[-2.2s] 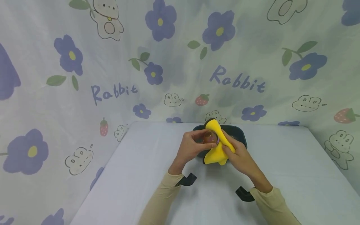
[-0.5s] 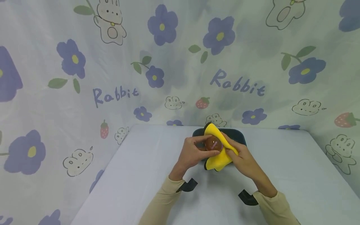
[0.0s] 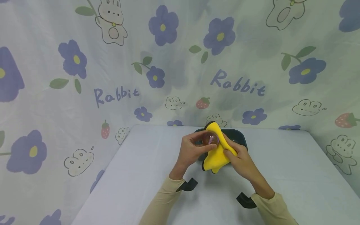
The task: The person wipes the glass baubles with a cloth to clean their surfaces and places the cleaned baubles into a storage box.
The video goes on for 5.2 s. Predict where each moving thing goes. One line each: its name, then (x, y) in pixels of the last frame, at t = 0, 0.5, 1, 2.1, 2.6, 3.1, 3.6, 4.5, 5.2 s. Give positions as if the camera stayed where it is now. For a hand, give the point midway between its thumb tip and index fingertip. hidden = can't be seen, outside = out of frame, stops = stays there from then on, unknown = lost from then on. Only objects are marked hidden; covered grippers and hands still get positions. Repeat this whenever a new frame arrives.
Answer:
left hand: (208, 140) (206, 140) (209, 148) (207, 139) (207, 138) (211, 148) (212, 146) (205, 136) (209, 147)

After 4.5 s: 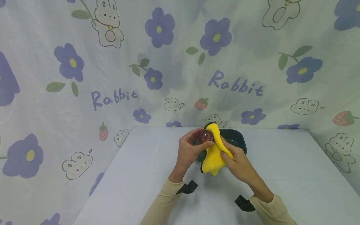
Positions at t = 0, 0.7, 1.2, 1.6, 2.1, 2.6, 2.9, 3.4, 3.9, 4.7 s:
clear glass bauble with purple rim: (206, 137) (208, 144) (212, 148) (210, 144) (208, 140) (205, 140) (208, 143) (207, 146) (211, 148) (207, 140)
left hand: (203, 137) (207, 147) (211, 149) (209, 145) (205, 140) (204, 139) (207, 143) (208, 151) (211, 150) (204, 141)

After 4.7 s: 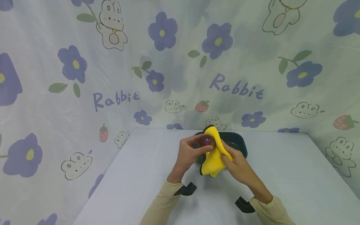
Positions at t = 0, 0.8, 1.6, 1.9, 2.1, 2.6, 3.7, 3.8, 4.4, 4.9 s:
clear glass bauble with purple rim: (208, 142) (203, 143) (208, 150) (212, 152) (212, 151) (208, 145) (206, 146) (206, 147) (210, 151) (212, 152)
left hand: (205, 143) (202, 143) (209, 155) (211, 154) (211, 152) (207, 146) (207, 149) (208, 151) (211, 155) (212, 154)

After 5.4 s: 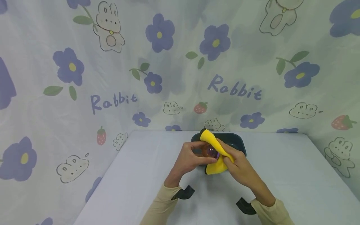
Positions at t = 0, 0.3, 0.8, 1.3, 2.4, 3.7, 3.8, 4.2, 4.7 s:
clear glass bauble with purple rim: (210, 152) (210, 150) (209, 150) (208, 148) (200, 143) (209, 148) (209, 146) (206, 143) (204, 142)
yellow cleaning cloth: (219, 151) (220, 151) (219, 151) (218, 151) (213, 147) (219, 152) (219, 152) stops
left hand: (209, 153) (209, 152) (207, 150) (207, 149) (201, 144) (207, 148) (206, 147) (203, 143) (202, 142)

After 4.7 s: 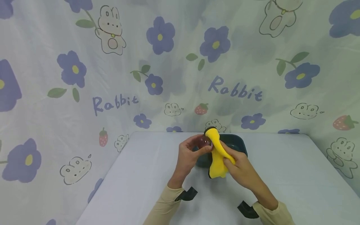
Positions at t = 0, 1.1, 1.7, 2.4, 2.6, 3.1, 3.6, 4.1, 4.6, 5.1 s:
clear glass bauble with purple rim: (205, 142) (209, 152) (210, 151) (207, 143) (205, 142) (206, 146) (208, 152) (211, 151) (209, 148) (203, 142)
left hand: (202, 142) (211, 156) (210, 150) (204, 144) (202, 142) (206, 148) (210, 154) (210, 152) (208, 148) (201, 141)

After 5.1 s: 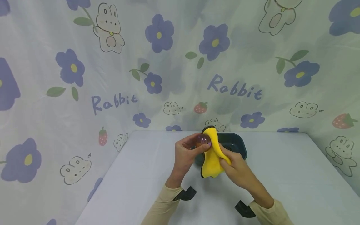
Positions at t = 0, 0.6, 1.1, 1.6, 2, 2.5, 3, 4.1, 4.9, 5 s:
clear glass bauble with purple rim: (203, 141) (202, 142) (208, 151) (210, 150) (209, 146) (205, 142) (205, 144) (212, 151) (207, 143) (205, 143)
yellow cleaning cloth: (214, 153) (216, 150) (216, 148) (221, 152) (219, 152) (216, 154) (217, 153) (221, 150) (217, 153) (216, 153)
left hand: (201, 140) (202, 144) (210, 153) (209, 150) (206, 145) (202, 140) (202, 142) (211, 152) (203, 143) (203, 143)

